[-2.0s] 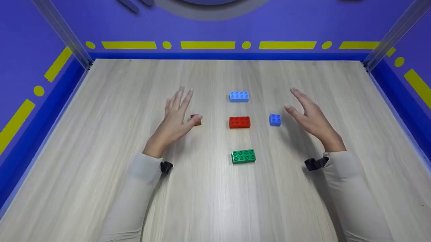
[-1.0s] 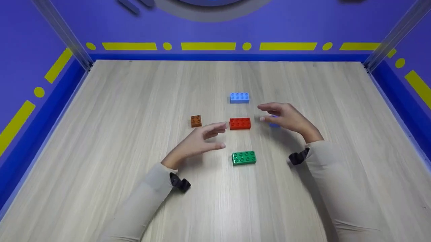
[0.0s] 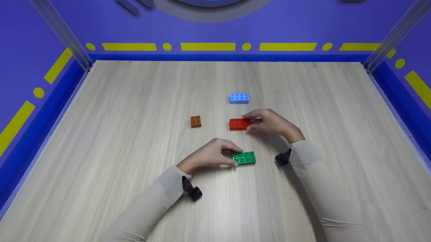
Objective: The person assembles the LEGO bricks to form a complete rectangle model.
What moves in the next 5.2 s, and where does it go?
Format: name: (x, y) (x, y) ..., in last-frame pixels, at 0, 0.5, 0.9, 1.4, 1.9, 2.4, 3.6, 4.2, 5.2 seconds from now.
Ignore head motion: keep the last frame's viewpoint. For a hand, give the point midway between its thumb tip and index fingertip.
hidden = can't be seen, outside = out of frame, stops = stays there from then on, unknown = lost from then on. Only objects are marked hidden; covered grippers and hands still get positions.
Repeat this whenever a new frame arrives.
green 2x4 brick: (244, 159) (243, 158) (241, 158) (236, 153) (232, 150) (230, 145) (230, 139) stops
red 2x4 brick: (240, 124) (241, 125) (243, 126) (245, 128) (248, 130) (251, 133) (252, 137) stops
left hand: (243, 161) (242, 161) (240, 160) (235, 156) (231, 152) (229, 148) (228, 140) stops
right hand: (247, 126) (248, 128) (251, 130) (253, 132) (255, 135) (258, 137) (260, 142) stops

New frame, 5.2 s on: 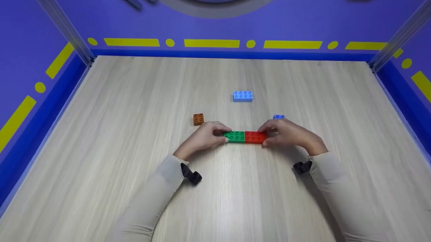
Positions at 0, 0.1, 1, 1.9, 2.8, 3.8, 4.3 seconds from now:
right hand: (263, 142) (263, 142) (261, 123) (257, 105) (251, 101) (250, 103) (251, 108)

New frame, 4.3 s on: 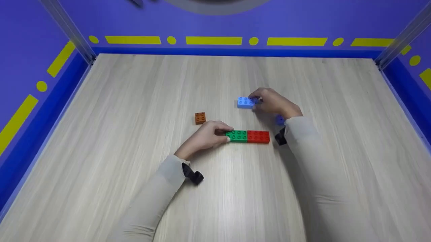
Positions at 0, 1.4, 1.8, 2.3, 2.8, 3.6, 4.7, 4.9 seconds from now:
light blue 2x4 brick: (247, 103) (249, 110) (249, 112) (250, 115) (250, 118) (249, 125) (249, 131) (248, 132)
right hand: (254, 106) (254, 114) (256, 116) (256, 119) (257, 122) (256, 128) (256, 134) (256, 135)

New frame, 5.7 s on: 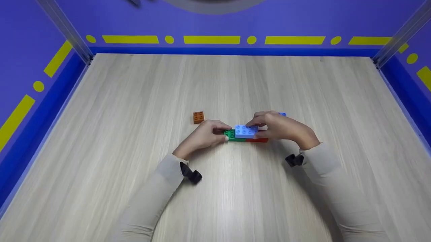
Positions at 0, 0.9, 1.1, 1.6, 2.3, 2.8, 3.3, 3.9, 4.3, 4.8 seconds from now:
left hand: (232, 136) (232, 136) (232, 136) (232, 136) (232, 136) (232, 136) (233, 136) (232, 135) (226, 129) (215, 122)

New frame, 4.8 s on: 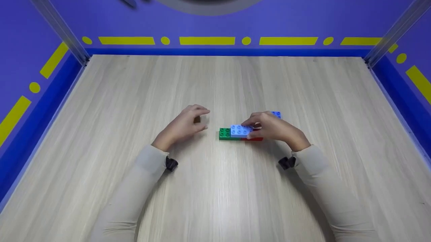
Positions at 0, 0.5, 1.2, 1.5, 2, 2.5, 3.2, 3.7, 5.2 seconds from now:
brown 2x2 brick: (197, 119) (197, 119) (195, 119) (196, 119) (198, 119) (203, 120) (212, 124) (217, 127) (225, 131)
left hand: (211, 121) (203, 119) (199, 121) (199, 120) (201, 121) (207, 123) (217, 126) (222, 130) (229, 133)

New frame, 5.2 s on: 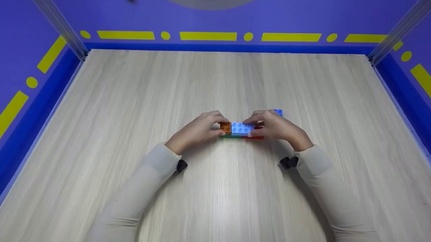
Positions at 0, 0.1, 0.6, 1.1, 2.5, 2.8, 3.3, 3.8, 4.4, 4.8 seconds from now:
right hand: (248, 132) (248, 132) (248, 132) (248, 132) (257, 125) (266, 120) (277, 118) stops

